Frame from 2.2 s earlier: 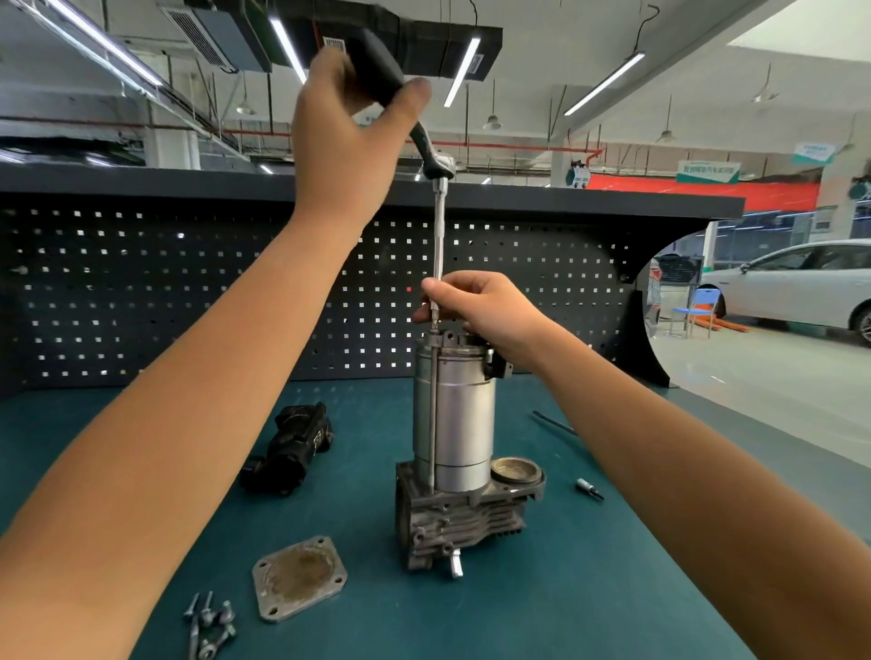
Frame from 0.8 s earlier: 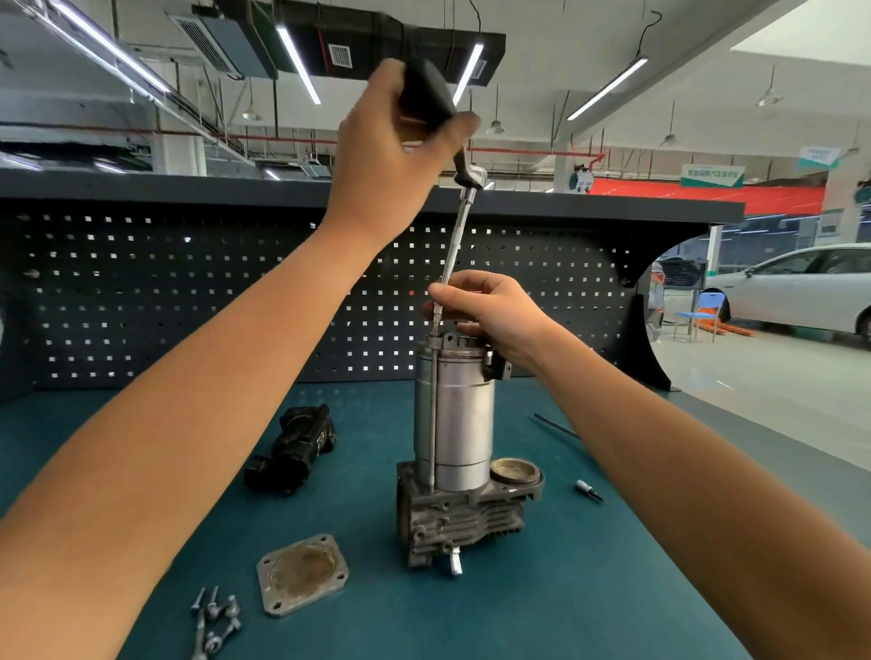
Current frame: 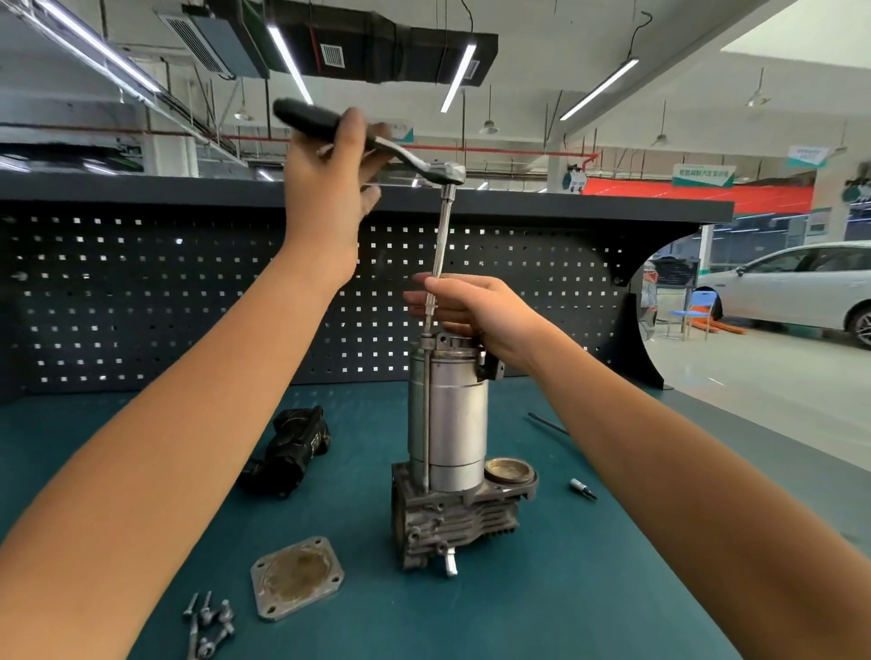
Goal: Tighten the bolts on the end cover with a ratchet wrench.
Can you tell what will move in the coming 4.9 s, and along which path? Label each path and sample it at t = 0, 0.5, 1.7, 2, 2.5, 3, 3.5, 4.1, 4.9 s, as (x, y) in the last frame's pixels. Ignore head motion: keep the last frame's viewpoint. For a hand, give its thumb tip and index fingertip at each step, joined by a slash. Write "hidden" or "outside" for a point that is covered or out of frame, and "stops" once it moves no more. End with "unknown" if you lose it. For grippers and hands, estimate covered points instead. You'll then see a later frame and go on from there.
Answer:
ratchet wrench with extension bar: (445, 174) (450, 173) (428, 180) (417, 178) (418, 179) (433, 183) (419, 132) (417, 181) (423, 134)
left hand: (361, 118)/(359, 119) (436, 110)/(399, 97) (336, 119)/(353, 124) (320, 129)/(343, 136) (311, 146)/(351, 148) (362, 167)/(387, 177) (442, 109)/(451, 136) (314, 145)/(352, 157) (447, 106)/(450, 145)
right hand: (421, 285)/(408, 285) (414, 292)/(419, 297) (421, 289)/(403, 296) (397, 305)/(404, 325) (402, 386)/(414, 327) (411, 382)/(413, 328) (416, 399)/(422, 320) (416, 398)/(417, 331) (412, 393)/(423, 321)

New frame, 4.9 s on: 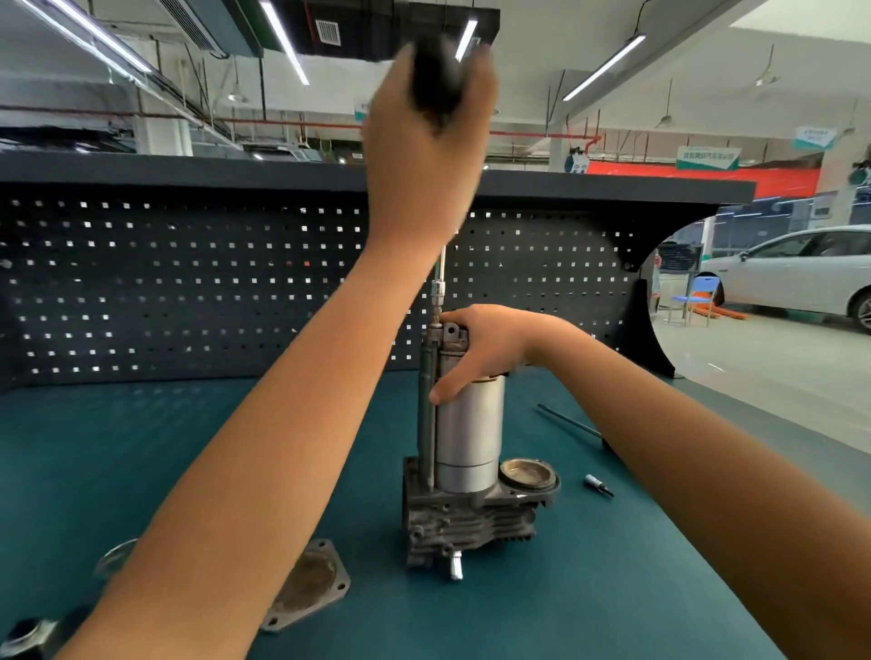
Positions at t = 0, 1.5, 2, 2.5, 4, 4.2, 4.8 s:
ratchet wrench with extension bar: (438, 93) hidden hidden (424, 152) hidden hidden hidden
right hand: (422, 389)/(431, 310) (411, 376)/(435, 307) stops

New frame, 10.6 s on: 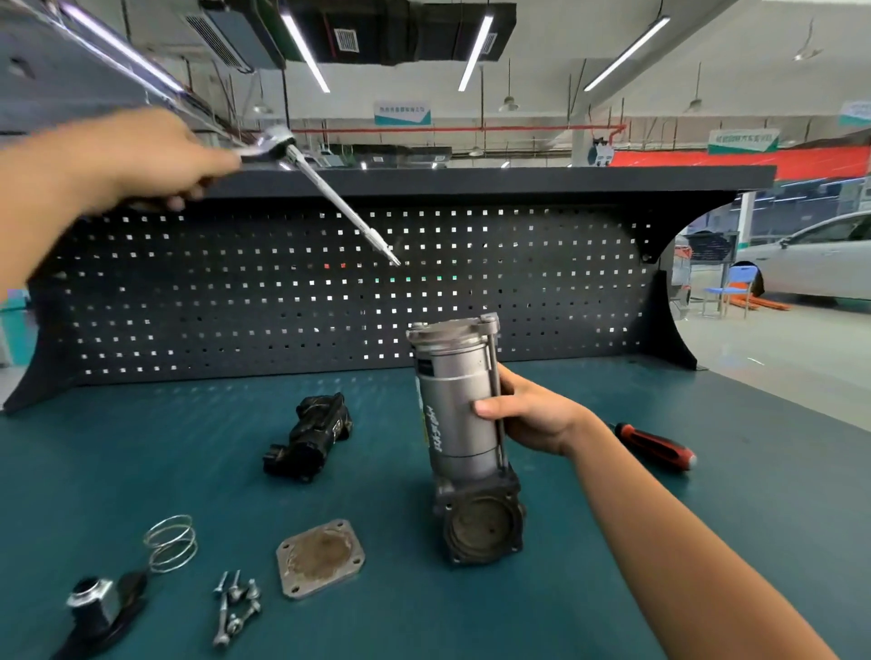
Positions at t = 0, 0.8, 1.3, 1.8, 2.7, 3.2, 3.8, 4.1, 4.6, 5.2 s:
ratchet wrench with extension bar: hidden (389, 273) (435, 289) (406, 278) (417, 280) (424, 277) (339, 193) (334, 155) (370, 174) (394, 168)

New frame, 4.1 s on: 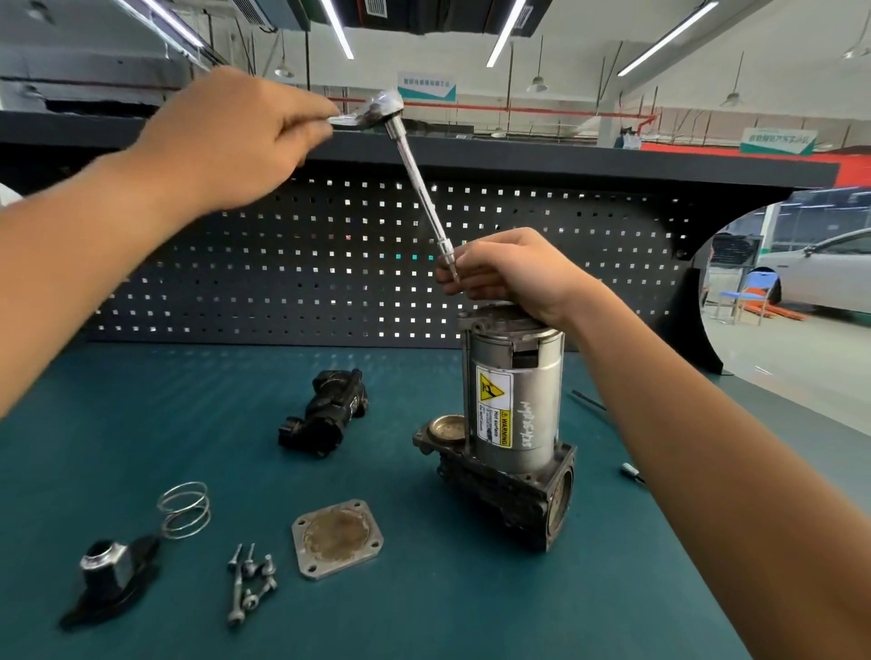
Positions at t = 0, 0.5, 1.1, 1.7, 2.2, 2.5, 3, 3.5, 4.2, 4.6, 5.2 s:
ratchet wrench with extension bar: (386, 108) (423, 133) (450, 127) (448, 137) (429, 134) (441, 132) (458, 126) (458, 128) (435, 129) (458, 122) hidden
left hand: (325, 114)/(330, 89) (361, 130)/(381, 108) (384, 127)/(401, 105) (394, 134)/(409, 124) (375, 150)/(332, 163) (368, 119)/(342, 162) (383, 68)/(339, 151) (410, 114)/(396, 105) (321, 72)/(373, 48) (352, 67)/(379, 86) unknown
right hand: (454, 262)/(440, 271) (450, 278)/(443, 275) (446, 287)/(451, 274) (429, 282)/(453, 280) (445, 278)/(438, 274) (446, 284)/(439, 275) (449, 279)/(448, 292) (453, 283)/(444, 280) (448, 278)/(442, 282) (454, 277)/(454, 266) unknown

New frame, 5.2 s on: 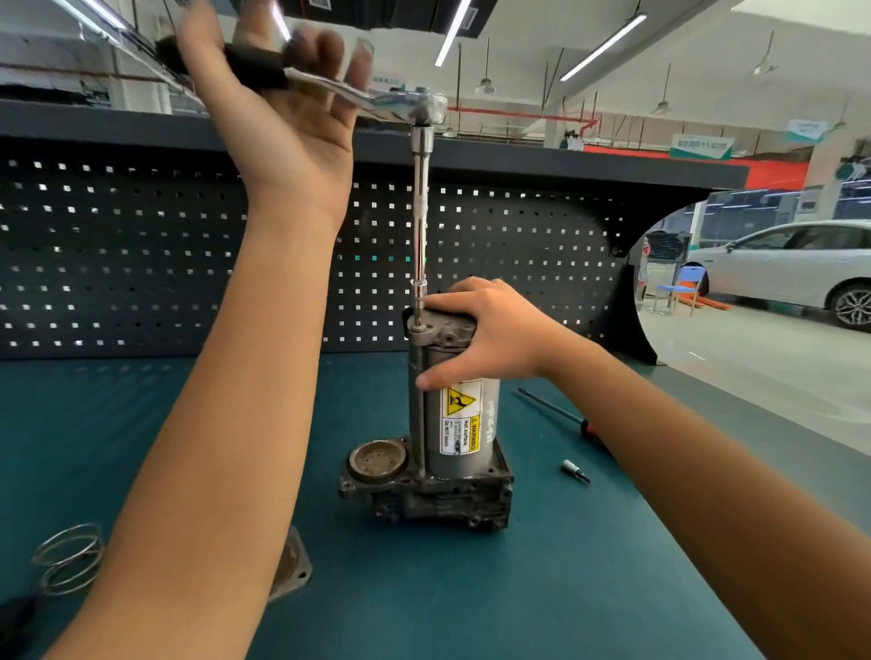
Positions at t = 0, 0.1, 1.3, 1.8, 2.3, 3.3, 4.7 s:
ratchet wrench with extension bar: hidden hidden hidden hidden (384, 114) (385, 116) (413, 123)

